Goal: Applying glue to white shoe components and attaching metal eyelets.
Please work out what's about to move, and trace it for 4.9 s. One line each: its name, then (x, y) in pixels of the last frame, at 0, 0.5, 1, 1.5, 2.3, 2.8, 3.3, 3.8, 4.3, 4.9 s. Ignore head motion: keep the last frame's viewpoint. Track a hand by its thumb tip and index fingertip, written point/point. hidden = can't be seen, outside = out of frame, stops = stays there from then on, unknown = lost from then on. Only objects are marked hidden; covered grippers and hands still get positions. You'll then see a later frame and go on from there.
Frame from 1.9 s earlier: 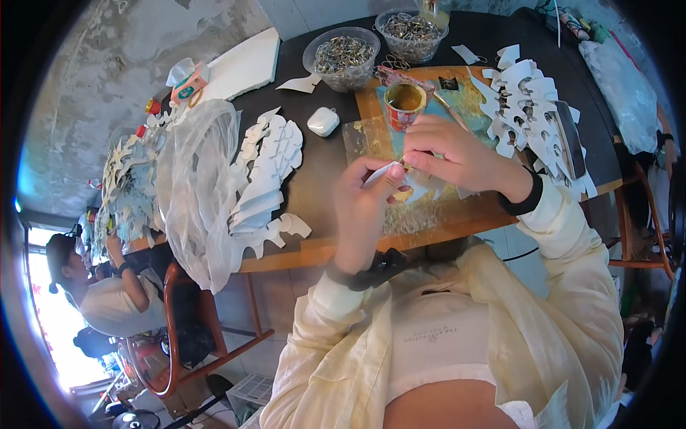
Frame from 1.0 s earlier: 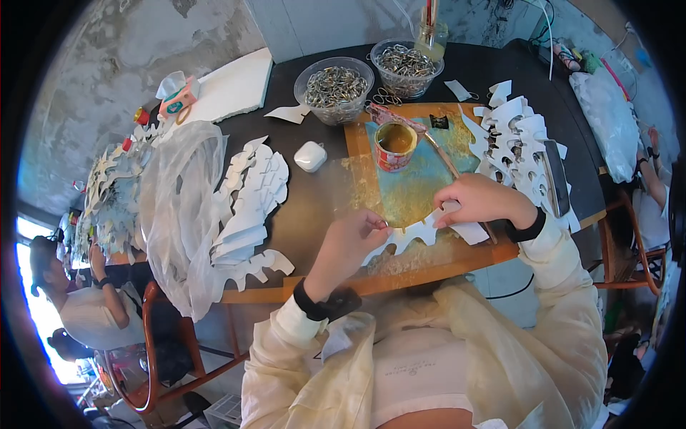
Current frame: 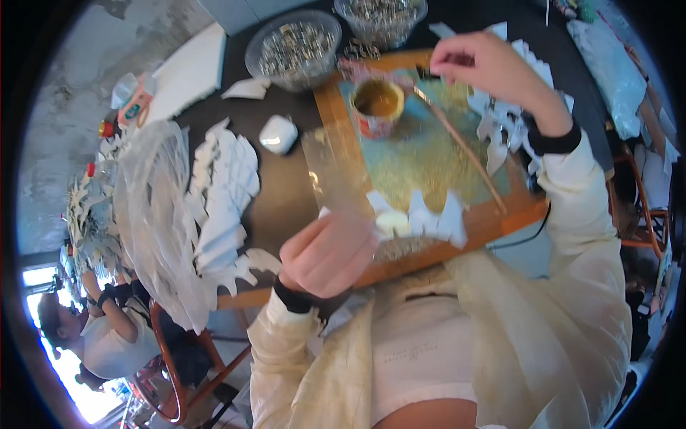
white notched shoe component: (405, 222) (410, 222) (398, 211) (396, 189) (372, 198) (373, 203) (373, 202) (377, 208) (394, 213) (401, 125)
metal eyelet ring: hidden hidden hidden hidden (376, 185) (381, 191) (377, 194) (391, 216) (412, 222) (418, 117)
left hand: (360, 239)/(368, 240) (374, 243)/(379, 235) (368, 222)/(360, 217) (368, 196)/(361, 186) (359, 194)/(360, 189) (359, 194)/(358, 188) (355, 195)/(353, 190) (360, 232)/(364, 231) (384, 222)/(382, 209) (412, 131)/(403, 123)
right hand: (437, 70)/(437, 67) (396, 9)/(396, 7) (310, 49)/(304, 47) (302, 42)/(306, 34) (386, 198)/(356, 159) (383, 188)/(371, 175) (379, 189)/(372, 182) (407, 190)/(389, 173) (418, 216)/(418, 209) (438, 123)/(426, 104)

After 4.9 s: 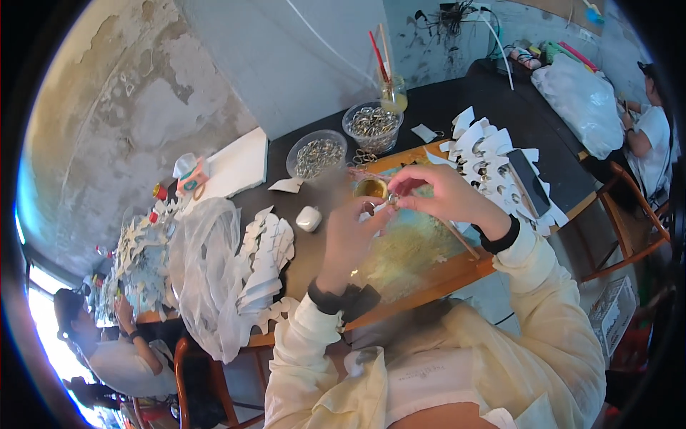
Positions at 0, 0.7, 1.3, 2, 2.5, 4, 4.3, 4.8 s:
white notched shoe component: (383, 207) (351, 150) (373, 124) (353, 171) (355, 169) (368, 154) (361, 162) (363, 149)
metal eyelet ring: hidden (337, 146) (337, 148) hidden hidden (362, 168) (349, 167) (354, 153)
metal eyelet ring: (392, 201) (360, 135) (360, 135) (359, 146) (358, 142) (358, 136) (351, 133) (351, 122)
left hand: (390, 209)/(387, 206) (362, 148)/(360, 146) (359, 144)/(362, 143) (347, 142)/(352, 147) (348, 142)/(348, 144) (350, 137)/(342, 148) (339, 132)/(340, 142) (348, 131)/(337, 128)
right hand: (401, 202)/(395, 192) (376, 136)/(359, 123) (380, 143)/(367, 129) (372, 141)/(375, 144) (371, 147)/(375, 141) (381, 149)/(376, 141) (376, 156)/(370, 150) (363, 144)/(364, 131)

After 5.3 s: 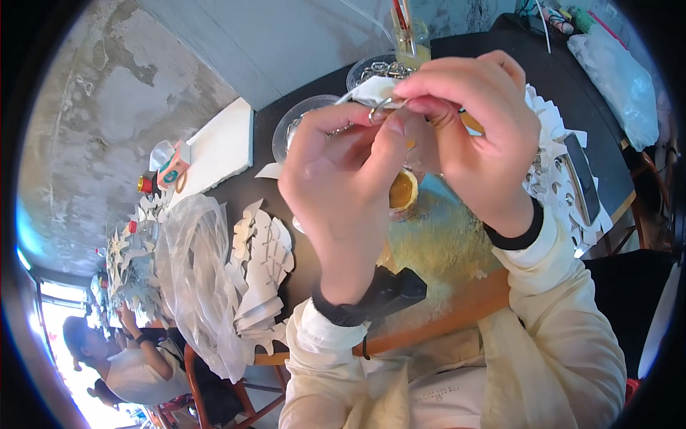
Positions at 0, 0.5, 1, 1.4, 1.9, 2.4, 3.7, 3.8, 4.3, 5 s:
white notched shoe component: (402, 116) (374, 92) (375, 101) (370, 96) (371, 95) (376, 84) (376, 85) (379, 89) (394, 90) (395, 98)
metal eyelet ring: (378, 150) (384, 153) (375, 166) hidden hidden hidden hidden hidden hidden hidden
metal eyelet ring: (386, 110) (372, 104) (368, 110) (369, 120) (369, 120) (378, 112) hidden hidden hidden hidden
left hand: (395, 120)/(370, 115) (369, 115)/(375, 102) (365, 124)/(377, 114) (367, 121)/(373, 115) (364, 124)/(369, 116) (374, 125)/(381, 115) (372, 115)/(385, 106) (366, 113)/(378, 103) (374, 125)/(370, 119) (375, 115)/(369, 129)
right hand: (443, 94)/(419, 88) (395, 113)/(405, 105) (398, 118)/(400, 109) (394, 105)/(397, 101) (394, 120)/(397, 110) (394, 106)/(401, 104) (388, 97)/(399, 98) (388, 82)/(392, 78) (384, 114)/(387, 113) (395, 92)/(394, 110)

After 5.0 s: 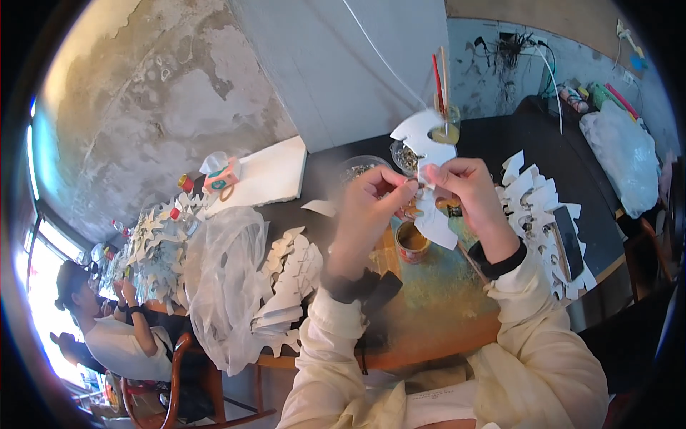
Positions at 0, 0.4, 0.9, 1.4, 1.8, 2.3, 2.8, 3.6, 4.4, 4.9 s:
white notched shoe component: (429, 174) (408, 157) (397, 166) (401, 163) (397, 165) (391, 178) (388, 181) (404, 173) (406, 193) (401, 196)
left hand: (415, 182)/(409, 191) (408, 177)/(409, 180) (409, 175)/(417, 187) (406, 170)/(412, 171) (393, 171)/(396, 174) (392, 183)/(411, 179) (396, 194)/(415, 189) (409, 185)/(401, 176) (426, 198)/(418, 192) (414, 189)/(406, 174)
right hand: (430, 170)/(427, 181) (442, 163)/(445, 157) (435, 183)/(442, 177) (429, 174)/(433, 173) (455, 164)/(468, 150) (426, 188)/(431, 181) (415, 195)/(419, 194) (451, 173)/(470, 138) (439, 194)/(444, 181) (429, 185)/(438, 178)

